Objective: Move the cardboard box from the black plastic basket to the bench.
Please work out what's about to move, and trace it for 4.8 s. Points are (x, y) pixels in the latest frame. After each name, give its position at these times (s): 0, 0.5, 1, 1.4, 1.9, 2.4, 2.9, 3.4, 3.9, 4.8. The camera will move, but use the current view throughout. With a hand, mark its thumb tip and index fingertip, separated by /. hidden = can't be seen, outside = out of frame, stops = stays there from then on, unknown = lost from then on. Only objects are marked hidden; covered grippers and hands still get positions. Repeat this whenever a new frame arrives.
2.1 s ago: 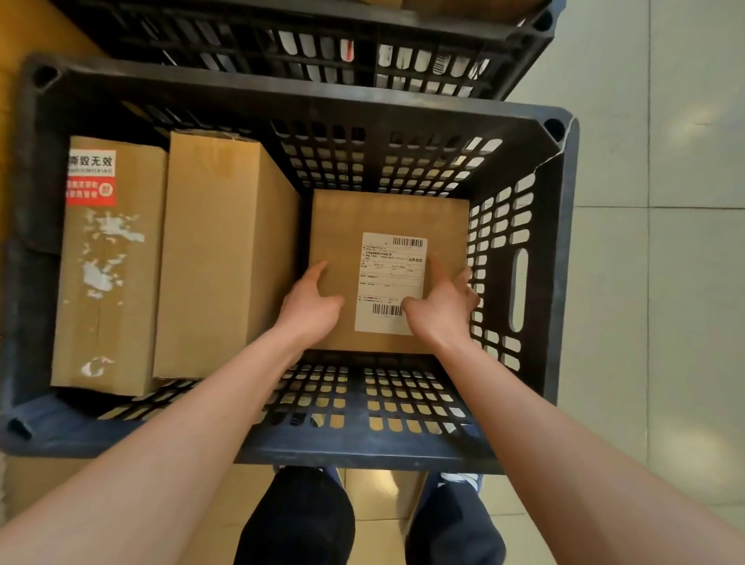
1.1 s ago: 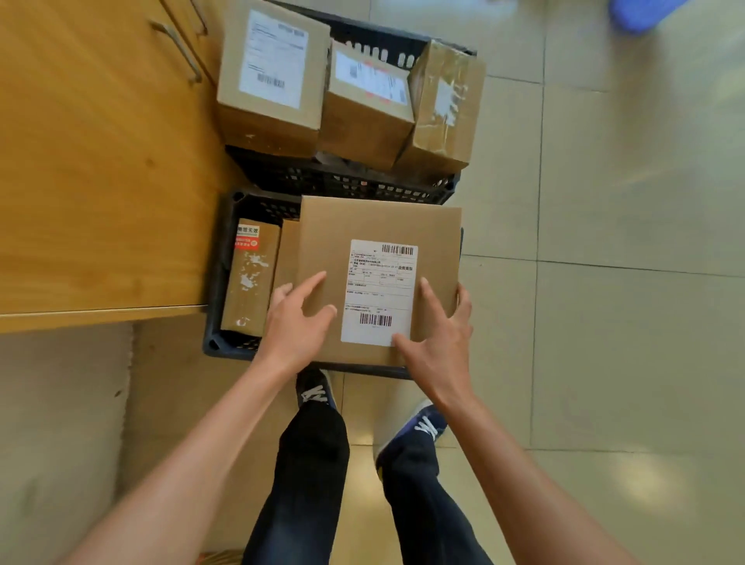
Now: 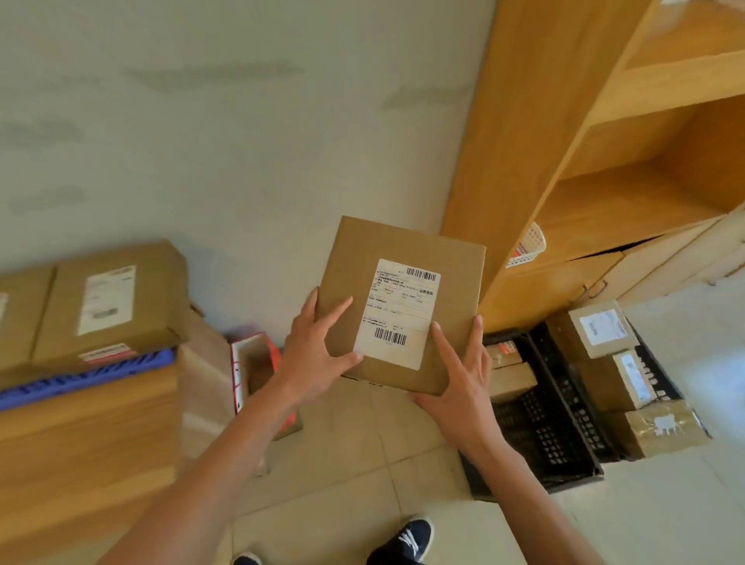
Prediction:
square cardboard box with white label: (399, 305) (184, 347) (80, 376) (34, 363) (43, 346) (35, 341) (20, 342) outside outside hidden
left hand: (363, 355)/(352, 295) outside outside outside outside outside outside outside (41, 477)/(83, 432) (449, 423)/(461, 409)
right hand: (411, 395)/(438, 323) (36, 514)/(35, 416) outside outside outside outside outside outside (99, 542)/(131, 497) (495, 498)/(519, 481)

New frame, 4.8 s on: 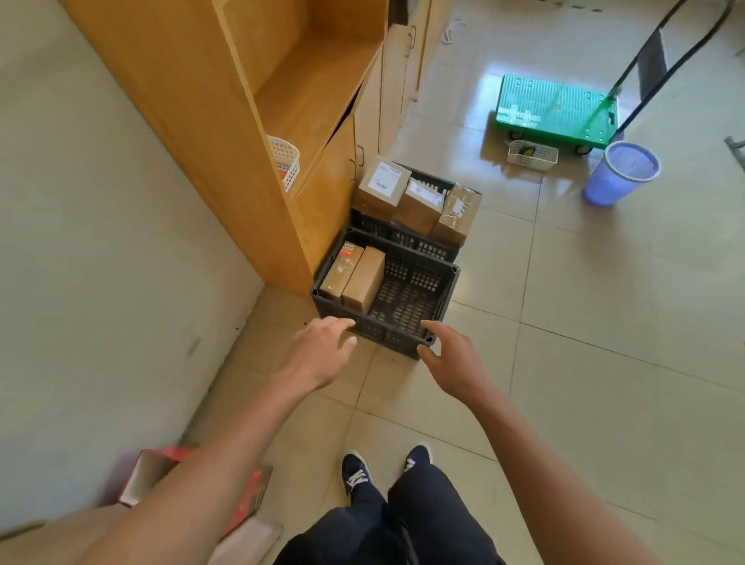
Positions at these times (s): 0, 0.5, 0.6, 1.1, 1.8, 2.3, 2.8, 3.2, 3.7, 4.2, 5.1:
plain cardboard box with white label: (364, 278) (364, 278) (364, 278) (364, 278) (370, 274) (373, 274) (375, 272) (394, 258) (389, 216) (238, 239) outside
left hand: (354, 336)/(353, 318) (378, 266)/(374, 257) (374, 263)/(370, 256) (349, 273)/(346, 265) (346, 282)/(345, 276) (343, 283)/(343, 277) (344, 282)/(345, 276) (365, 269)/(363, 263) (354, 238)/(332, 237) (240, 312)/(185, 299) outside
right hand: (421, 346)/(423, 320) (428, 284)/(428, 270) (422, 284)/(422, 271) (370, 284)/(371, 270) (359, 287)/(371, 280) (363, 289)/(371, 270) (365, 284)/(382, 270) (395, 270)/(415, 254) (423, 223)/(431, 194) (303, 228)/(284, 182) outside

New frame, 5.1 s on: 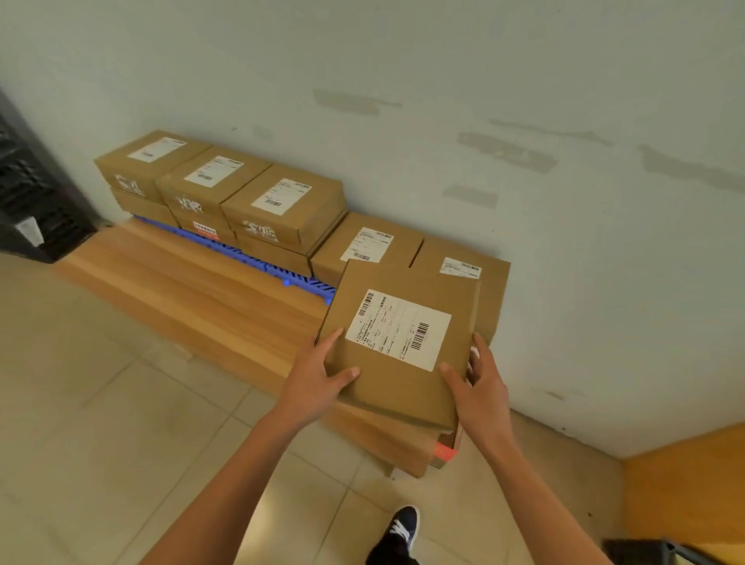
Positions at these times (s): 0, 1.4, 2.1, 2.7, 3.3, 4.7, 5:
plain cardboard box with white label: (399, 338) (382, 240) (370, 237) (367, 234) (358, 232) stops
left hand: (358, 368)/(341, 325) (351, 241)/(356, 224) (325, 246)/(341, 228) (326, 246)/(337, 229) (409, 294)/(423, 278) outside outside
right hand: (444, 363)/(472, 329) (368, 279)/(374, 256) (360, 264)/(370, 246) (358, 258)/(368, 238) (450, 331)/(457, 320) outside outside

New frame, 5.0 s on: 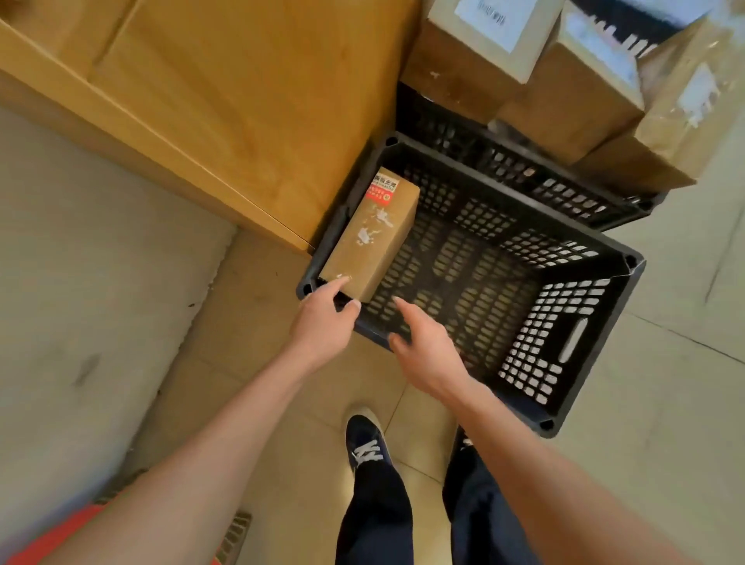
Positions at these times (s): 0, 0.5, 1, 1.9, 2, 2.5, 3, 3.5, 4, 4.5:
cardboard box with red sticker: (372, 234) (383, 237) (402, 251) (492, 208) (531, 155) hidden hidden hidden hidden hidden
left hand: (356, 299)/(350, 275) (347, 304)/(362, 272) (349, 299)/(344, 275) (320, 303)/(254, 226) (240, 291)/(132, 174) unknown
right hand: (394, 333)/(398, 294) (377, 283)/(383, 250) (385, 272)/(415, 265) (609, 399)/(739, 233) outside unknown

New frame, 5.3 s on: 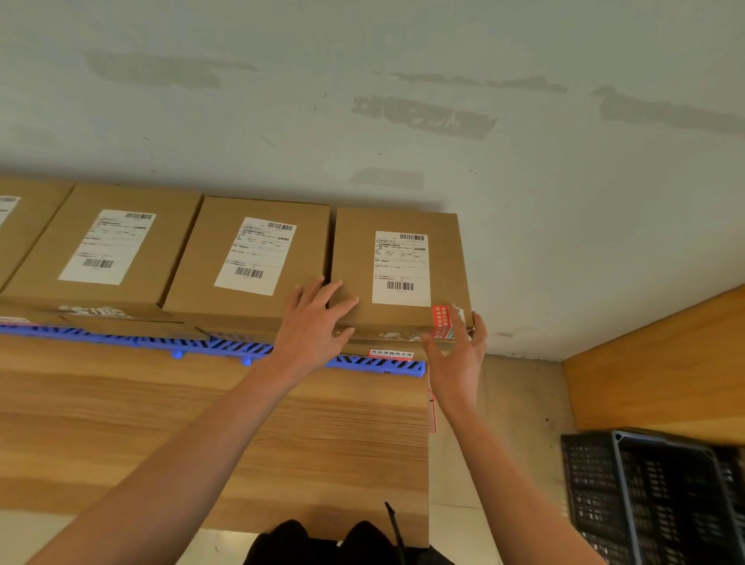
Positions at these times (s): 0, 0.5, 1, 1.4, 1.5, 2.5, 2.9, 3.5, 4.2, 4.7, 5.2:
left hand: (352, 327)/(353, 296) (345, 335)/(334, 272) (328, 332)/(325, 280) (352, 315)/(345, 281) (380, 321)/(376, 292) outside outside outside outside outside outside
right hand: (425, 335)/(453, 305) (414, 349)/(427, 304) (411, 345)/(426, 309) (411, 336)/(424, 308) (434, 346)/(446, 318) outside outside outside outside outside outside

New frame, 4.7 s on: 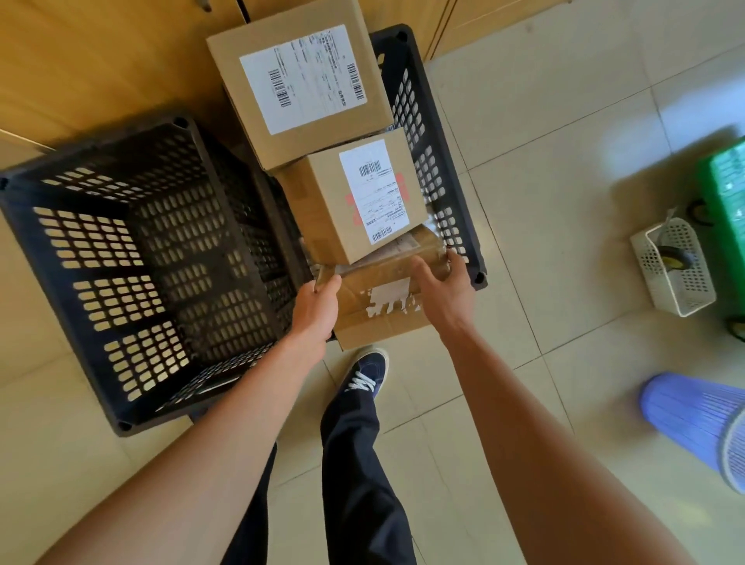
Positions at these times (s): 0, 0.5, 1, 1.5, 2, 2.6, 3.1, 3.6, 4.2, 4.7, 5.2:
small taped cardboard box with torn label patch: (384, 291) (393, 312) (354, 328) hidden hidden hidden hidden hidden hidden hidden hidden
left hand: (335, 274)/(325, 282) (338, 317)/(329, 323) (238, 407)/(214, 390) unknown
right hand: (413, 255)/(438, 250) (442, 284)/(464, 291) (455, 373)/(472, 315) unknown

